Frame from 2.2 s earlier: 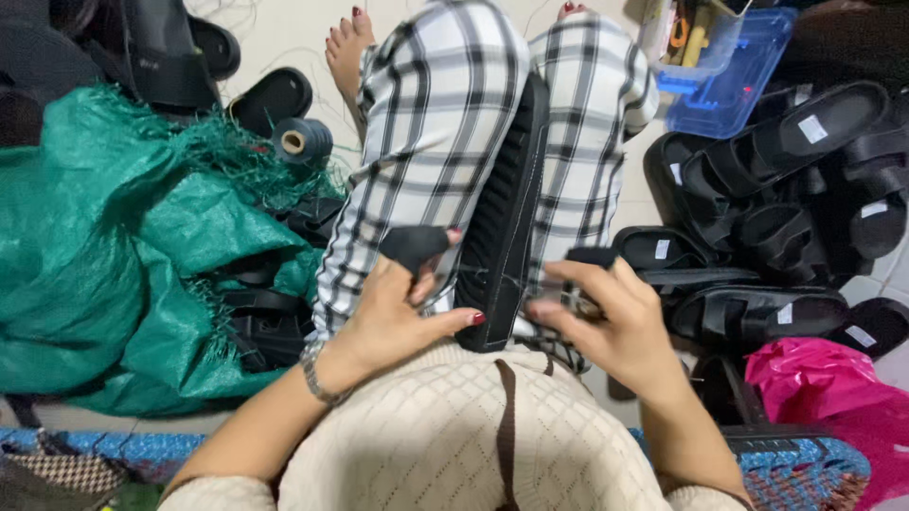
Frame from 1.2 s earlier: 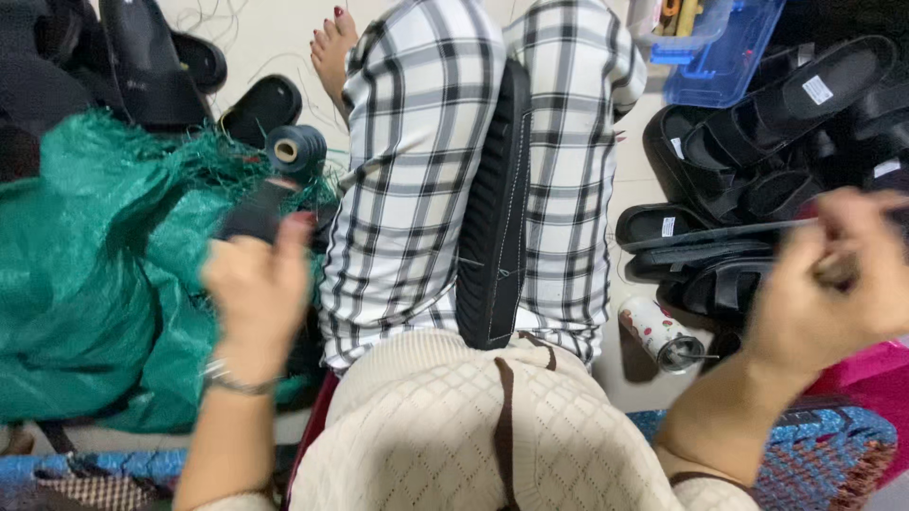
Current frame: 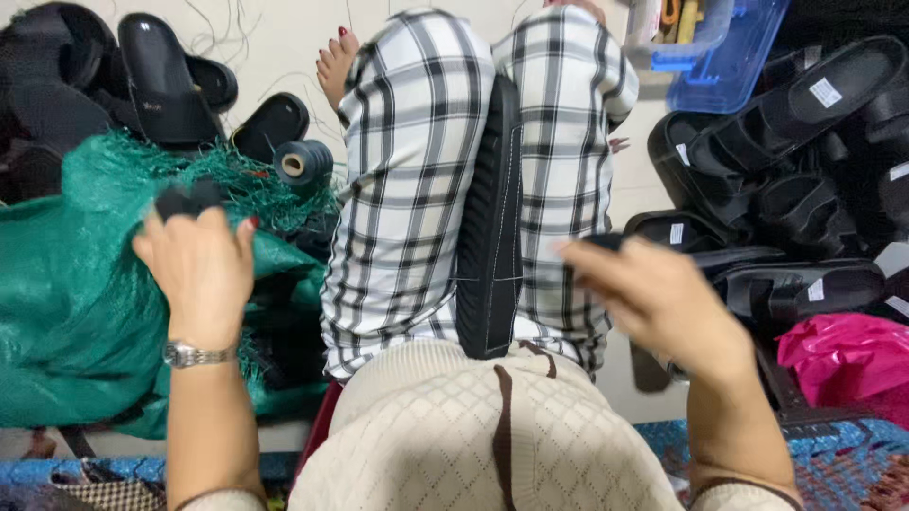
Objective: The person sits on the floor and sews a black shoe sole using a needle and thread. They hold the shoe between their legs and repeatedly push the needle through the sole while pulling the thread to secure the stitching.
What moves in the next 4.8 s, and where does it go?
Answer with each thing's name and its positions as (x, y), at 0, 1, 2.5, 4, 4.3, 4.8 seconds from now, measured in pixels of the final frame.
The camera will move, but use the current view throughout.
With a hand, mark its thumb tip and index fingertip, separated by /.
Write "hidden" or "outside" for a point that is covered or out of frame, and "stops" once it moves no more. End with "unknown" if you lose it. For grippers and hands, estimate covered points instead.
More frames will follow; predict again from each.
wooden-handled sewing awl: (604, 277) (544, 280) (599, 307) (666, 185) (566, 262) (569, 263)
thin grey sewing thread: (494, 280) (464, 276) (508, 275) (509, 261) (470, 261) (470, 261)
left hand: (279, 215)/(244, 209) (486, 325)/(487, 203) (483, 308)/(464, 240) (370, 324)/(351, 326) (397, 256)/(356, 147) (484, 313)/(493, 183)
right hand: (599, 274)/(568, 238) (535, 290)/(500, 260) (577, 307)/(561, 287) (618, 190)/(627, 157) (563, 277)/(518, 250) (573, 288)/(518, 250)

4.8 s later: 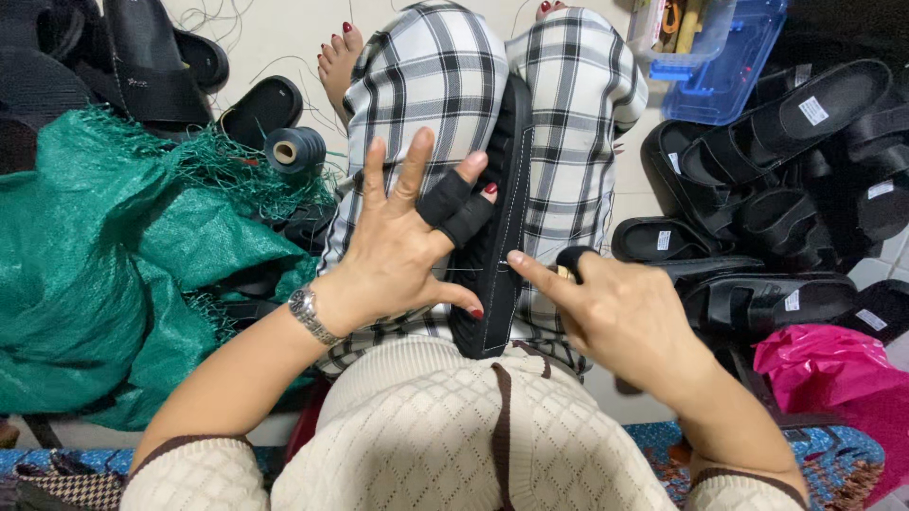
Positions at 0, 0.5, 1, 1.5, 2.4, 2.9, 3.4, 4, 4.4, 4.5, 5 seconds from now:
wooden-handled sewing awl: (565, 274) (547, 281) (545, 280) (612, 307) (587, 295) (589, 277) (783, 288) (617, 245) (667, 236) (583, 268) (573, 262)
thin grey sewing thread: (469, 268) (462, 276) (478, 268) (505, 276) (511, 268) (514, 263) (508, 272) (507, 271) (495, 258) (487, 260) (472, 265)
left hand: (480, 320)/(495, 192) (483, 327)/(485, 195) (471, 292)/(471, 267) (466, 315)/(429, 234) (470, 291)/(463, 244) (459, 282)/(452, 239) (279, 222)/(254, 184) (472, 308)/(434, 300) (281, 233)/(253, 250) (289, 195)/(244, 156) (484, 315)/(497, 180)
right hand: (567, 298)/(516, 259) (523, 285)/(512, 259) (526, 281)/(522, 276) (557, 311)/(570, 257) (570, 279)/(558, 279) (580, 254)/(570, 260) (757, 239)/(747, 209) (571, 238)/(567, 246) (621, 230)/(616, 192) (576, 271)/(550, 233) (564, 279)/(521, 247)

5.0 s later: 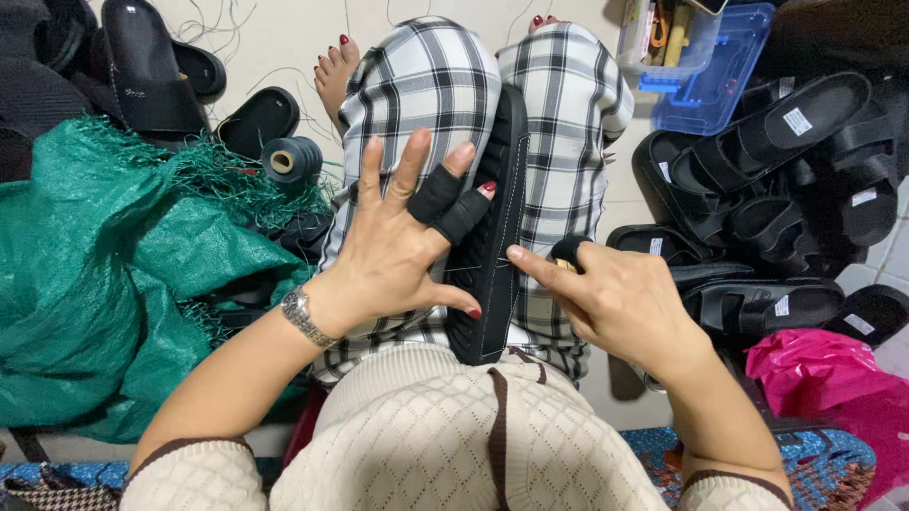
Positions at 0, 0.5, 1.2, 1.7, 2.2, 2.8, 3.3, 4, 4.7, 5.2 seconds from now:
wooden-handled sewing awl: (565, 267) (542, 268) (549, 273) (627, 310) (594, 282) (556, 283) (569, 289) (579, 237) (527, 231) (631, 255)
thin grey sewing thread: (467, 270) (457, 268) (469, 258) (504, 271) (500, 268) (505, 262) (508, 269) (505, 265) (482, 256) (486, 260)
left hand: (479, 319)/(491, 187) (481, 322)/(488, 187) (450, 281)/(453, 255) (488, 309)/(467, 252) (475, 299)/(460, 227) (438, 268)/(433, 237) (440, 301)/(410, 294) (449, 326)/(412, 343) (491, 360)/(421, 335) (249, 173)/(224, 162)
right hand: (557, 284)/(515, 252) (525, 283)/(498, 252) (528, 279)/(518, 267) (607, 322)/(574, 277) (585, 279)/(579, 259) (549, 264)/(534, 252) (545, 282)/(542, 255) (536, 216)/(537, 231) (497, 217)/(512, 239) (622, 262)/(605, 217)

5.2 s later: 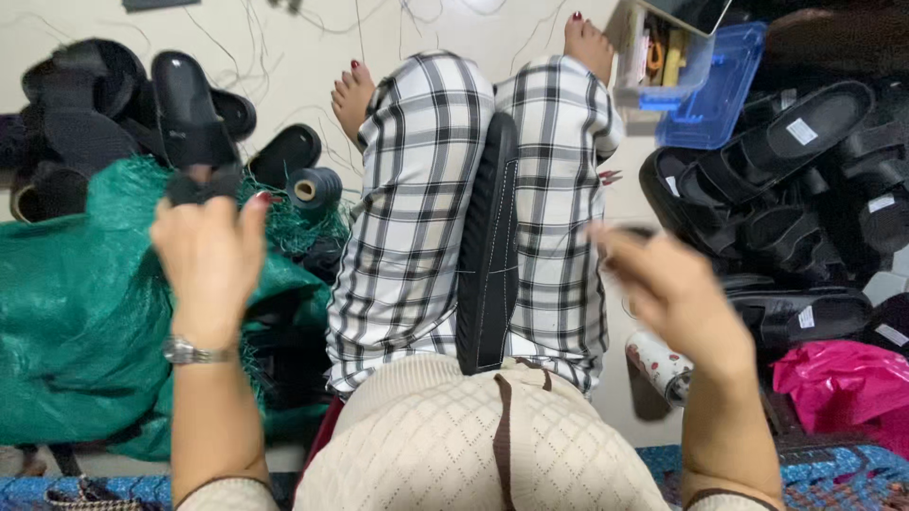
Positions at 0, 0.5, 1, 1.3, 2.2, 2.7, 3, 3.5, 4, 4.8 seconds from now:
wooden-handled sewing awl: (625, 263) (558, 273) (546, 276) (539, 274) (615, 323) (573, 298) (806, 252) (722, 234) (596, 296) (579, 273)
thin grey sewing thread: (489, 271) (471, 274) (465, 272) (464, 275) (507, 273) (510, 270) (504, 270) (506, 269) (506, 274) (491, 273)
left hand: (279, 200)/(258, 192) (476, 321)/(479, 194) (490, 317)/(489, 202) (485, 317)/(472, 210) (474, 315)/(442, 247) (491, 309)/(469, 243) (308, 230)/(286, 239) (427, 256)/(428, 227) (451, 349)/(472, 331) (292, 220)/(274, 197)
right hand: (618, 270)/(597, 228) (548, 289)/(511, 262) (546, 303)/(508, 261) (517, 284)/(512, 263) (597, 321)/(578, 275) (561, 294)/(549, 271) (771, 214)/(757, 217) (686, 199)/(682, 204) (548, 292)/(543, 300) (576, 271)/(552, 239)

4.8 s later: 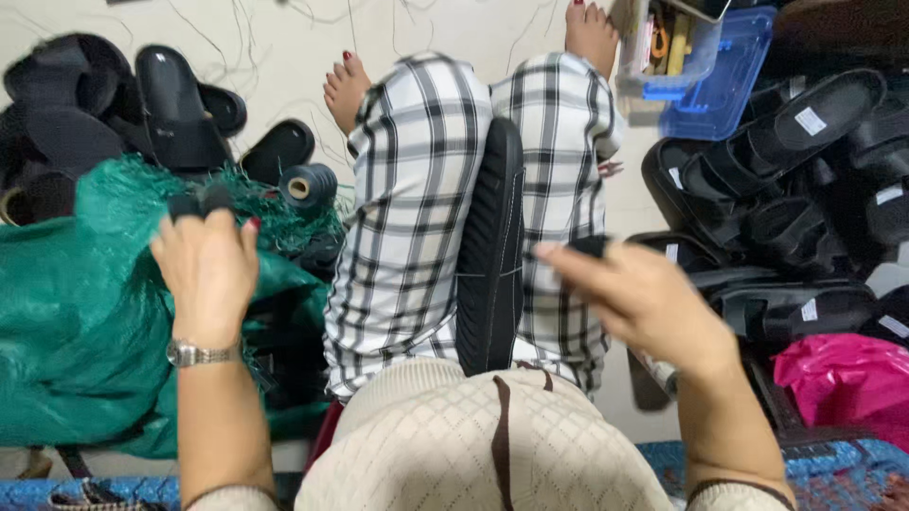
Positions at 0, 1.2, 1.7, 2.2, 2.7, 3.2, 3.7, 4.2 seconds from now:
wooden-handled sewing awl: (582, 277) (539, 278) (548, 282) (660, 298) (573, 272) (554, 278) stops
thin grey sewing thread: (490, 275) (461, 270) (475, 276) (511, 271) (478, 271) (465, 276) (479, 277) (481, 270)
left hand: (281, 221)/(262, 198) (487, 320)/(489, 190) (448, 303)/(464, 286) (494, 310)/(470, 248) (458, 319)/(440, 199) (491, 319)/(492, 200) (464, 322)/(464, 305) (449, 304)/(462, 290)
right hand: (578, 274)/(554, 242) (532, 284)/(504, 255) (528, 283)/(527, 275) (639, 316)/(602, 260) (564, 288)/(524, 257) (557, 302)/(517, 261) (531, 284)/(522, 268) (533, 282)/(531, 271)

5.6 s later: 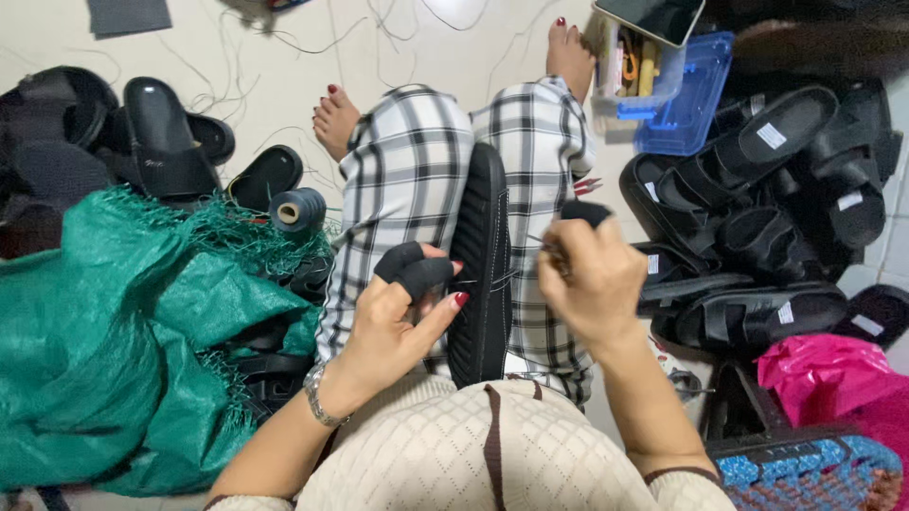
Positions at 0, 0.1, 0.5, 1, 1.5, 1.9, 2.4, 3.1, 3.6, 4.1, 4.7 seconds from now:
wooden-handled sewing awl: (558, 253) (579, 277) (772, 277) (600, 320) (601, 231) (559, 288) (554, 281) (523, 291) (522, 279) (532, 283) (532, 283)
thin grey sewing thread: (500, 281) (503, 285) (500, 278) (508, 295) (497, 291) (467, 285) (462, 286) (455, 290) (450, 293) (468, 286) (461, 289)
left hand: (460, 296)/(457, 266) (453, 292)/(451, 265) (263, 242)/(240, 225) (444, 360)/(456, 357) (458, 354)/(411, 369) (403, 287)/(373, 189) (472, 331)/(469, 208) (467, 330)/(462, 212) (470, 335)/(449, 224) (472, 337)/(457, 334) (458, 342)/(456, 330)
right hand: (556, 251)/(552, 247) (574, 268)/(565, 278) (749, 235)/(756, 213) (552, 310)/(539, 314) (554, 210)/(557, 210) (555, 299)/(520, 270) (544, 298)/(505, 271) (520, 314)/(483, 277) (532, 300)/(471, 264) (520, 297)/(516, 278) (524, 289)/(529, 291)

